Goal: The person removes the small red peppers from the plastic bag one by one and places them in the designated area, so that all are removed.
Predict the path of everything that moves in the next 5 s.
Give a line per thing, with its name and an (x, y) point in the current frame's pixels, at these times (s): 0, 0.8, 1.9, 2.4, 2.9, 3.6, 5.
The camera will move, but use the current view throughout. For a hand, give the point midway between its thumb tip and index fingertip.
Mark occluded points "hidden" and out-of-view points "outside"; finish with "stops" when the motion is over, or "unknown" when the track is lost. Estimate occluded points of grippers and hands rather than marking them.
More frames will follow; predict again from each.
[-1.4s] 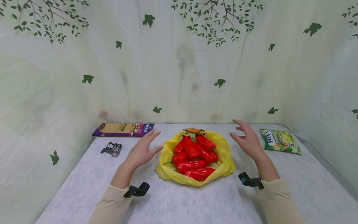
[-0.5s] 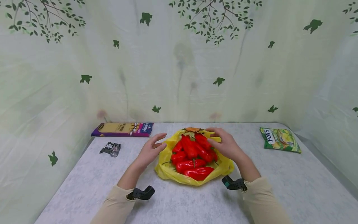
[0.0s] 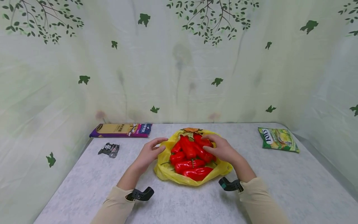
small red pepper: (202, 141) (202, 141) (204, 138) (215, 126) (225, 126) (230, 133) (230, 138)
right hand: (197, 143) (199, 144) (203, 142) (213, 131) (222, 130) (226, 135) (226, 141)

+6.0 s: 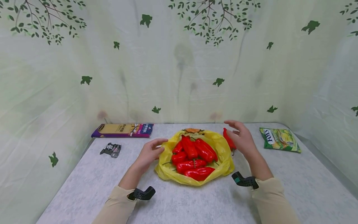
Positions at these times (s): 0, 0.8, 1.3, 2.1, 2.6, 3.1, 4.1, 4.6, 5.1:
small red pepper: (190, 147) (190, 147) (190, 147) (189, 147) (189, 147) (189, 146) (192, 143) (198, 134) (207, 127)
right hand: (220, 126) (199, 137) (190, 146) (184, 153) (185, 152) (186, 151) (195, 150) (201, 143) (209, 134)

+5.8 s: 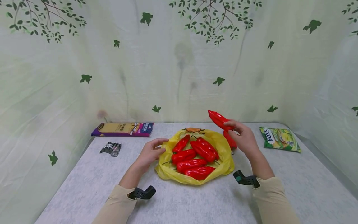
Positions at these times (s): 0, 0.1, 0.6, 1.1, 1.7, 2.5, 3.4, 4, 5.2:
small red pepper: (219, 120) (222, 120) (231, 121) (236, 127) (240, 133) (240, 136) stops
right hand: (221, 127) (223, 127) (230, 127) (234, 131) (237, 137) (237, 140) (232, 128) (218, 127) (197, 149)

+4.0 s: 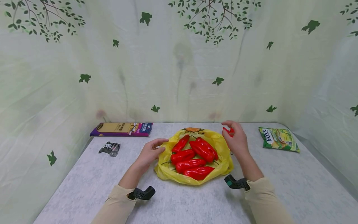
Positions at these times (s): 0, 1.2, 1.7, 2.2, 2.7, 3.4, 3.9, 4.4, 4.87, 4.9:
small red pepper: (201, 151) (201, 151) (200, 150) (201, 150) (200, 148) (200, 145) (201, 146) (204, 138) (208, 135) (209, 135)
right hand: (217, 127) (196, 149) (196, 155) (196, 155) (196, 153) (199, 145) (199, 148) (206, 139) (210, 134) (211, 134)

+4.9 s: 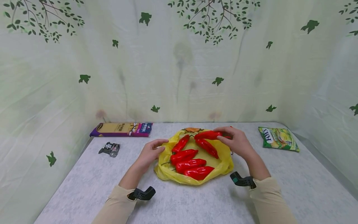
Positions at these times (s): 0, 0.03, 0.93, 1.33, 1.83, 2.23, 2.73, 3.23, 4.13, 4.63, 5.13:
small red pepper: (208, 135) (209, 134) (221, 126) (228, 124) (237, 125) (245, 129) (249, 133) (248, 136) (247, 138) stops
right hand: (210, 134) (211, 134) (225, 125) (232, 124) (241, 125) (246, 129) (249, 133) (248, 137) (246, 135) (243, 131) (235, 127)

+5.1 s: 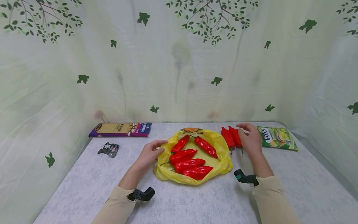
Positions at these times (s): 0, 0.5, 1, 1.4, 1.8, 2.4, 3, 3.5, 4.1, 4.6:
small red pepper: (189, 164) (189, 164) (189, 164) (189, 164) (189, 164) (187, 165) (187, 165) (189, 162) (193, 151) (199, 144)
right hand: (234, 127) (220, 128) (203, 136) (191, 145) (184, 153) (181, 163) (181, 164) (183, 160) (187, 151) (194, 144)

